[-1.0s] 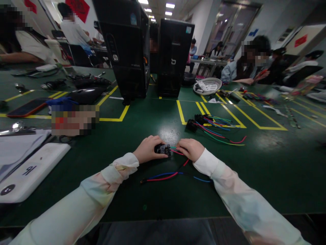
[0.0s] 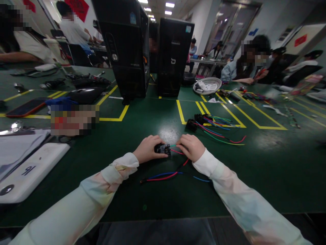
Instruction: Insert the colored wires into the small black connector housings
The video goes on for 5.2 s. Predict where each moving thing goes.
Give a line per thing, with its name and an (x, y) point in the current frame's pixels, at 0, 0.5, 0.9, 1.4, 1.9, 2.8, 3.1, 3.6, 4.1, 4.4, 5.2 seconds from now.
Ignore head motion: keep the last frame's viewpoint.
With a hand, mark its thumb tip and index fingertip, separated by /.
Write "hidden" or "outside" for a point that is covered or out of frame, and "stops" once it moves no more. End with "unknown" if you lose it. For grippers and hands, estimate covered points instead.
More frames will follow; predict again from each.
right hand: (176, 145)/(178, 147) (176, 148)/(178, 149) (177, 151)/(181, 155) (177, 150)/(180, 155) (177, 148)/(176, 151) (178, 148)/(176, 148) (177, 145)/(176, 145) (177, 144)/(175, 144) (177, 147)/(177, 149) (179, 147)/(180, 149) (181, 145)/(183, 149)

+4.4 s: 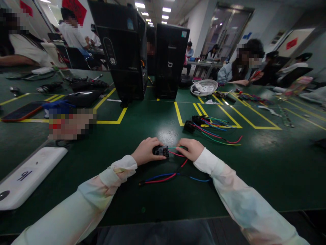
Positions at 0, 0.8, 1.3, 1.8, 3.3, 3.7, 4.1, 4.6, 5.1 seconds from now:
right hand: (177, 149)/(178, 151) (179, 147)/(181, 150) (182, 149)/(181, 151) (182, 147)/(182, 148) (179, 151)/(179, 152) (178, 145)/(178, 146) (178, 149)/(177, 150) (179, 142)/(177, 143) (178, 145)/(177, 147)

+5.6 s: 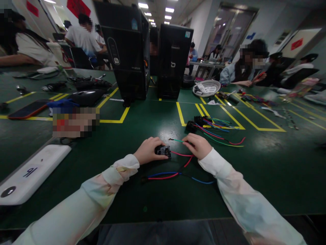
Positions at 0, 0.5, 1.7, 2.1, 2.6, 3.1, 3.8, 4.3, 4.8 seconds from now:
green wire: (181, 141) (180, 145) (166, 180) (164, 178) (170, 179) stops
red wire: (186, 155) (186, 155) (186, 155) (186, 155) (186, 155) (182, 151) stops
right hand: (184, 142)/(182, 143) (182, 147)/(181, 147) (168, 181)/(169, 181) (166, 177)/(165, 175) (187, 143)/(183, 142) (181, 152)/(180, 152) (179, 154)/(179, 155) stops

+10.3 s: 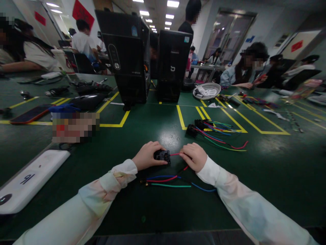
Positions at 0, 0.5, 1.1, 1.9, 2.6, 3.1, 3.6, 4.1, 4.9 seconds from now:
black connector housing: (162, 156) (162, 156) (162, 156) (162, 156) (162, 156) (151, 138) (133, 126) stops
green wire: (170, 186) (170, 186) (170, 186) (170, 186) (170, 186) (167, 175) (165, 172) (162, 151) hidden
red wire: (180, 154) (180, 155) (180, 156) (181, 159) (170, 186) (168, 175) (168, 170) (165, 150) hidden
bunch of loose red and blue wires: (172, 178) (172, 178) (172, 178) (172, 178) (172, 178) (175, 171) (174, 167) (172, 149) (142, 123)
left hand: (167, 164)/(165, 153) (167, 164)/(166, 153) (167, 164)/(166, 152) (167, 164)/(165, 153) (167, 163)/(166, 152) (156, 141)/(153, 133) (138, 128)/(132, 121) (137, 128)/(131, 122) (135, 129)/(132, 119)
right hand: (181, 154)/(182, 156) (180, 155)/(181, 157) (180, 156)/(182, 159) (183, 161)/(179, 162) (174, 189)/(170, 173) (173, 172)/(173, 172) (171, 166)/(172, 168) (171, 150)/(170, 151) (139, 132)/(144, 119)

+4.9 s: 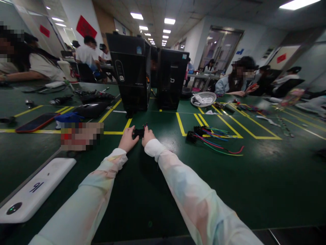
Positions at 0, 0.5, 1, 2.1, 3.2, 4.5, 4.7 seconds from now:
bunch of loose red and blue wires: (146, 131) (146, 140) (149, 142) stops
black connector with colored wires: (192, 137) (192, 137) (193, 139) (184, 144) (169, 170) stops
left hand: (138, 136)/(135, 126) (136, 132)/(134, 127) (137, 132)/(135, 127) (168, 165)/(171, 151) (171, 180)/(172, 160) (171, 179)/(170, 166) (171, 179)/(170, 166)
right hand: (142, 139)/(146, 126) (138, 139)/(143, 128) (191, 142)/(187, 135) (184, 150)/(185, 138) (197, 147)/(189, 147) (179, 171)/(180, 170) (180, 171)/(181, 171)

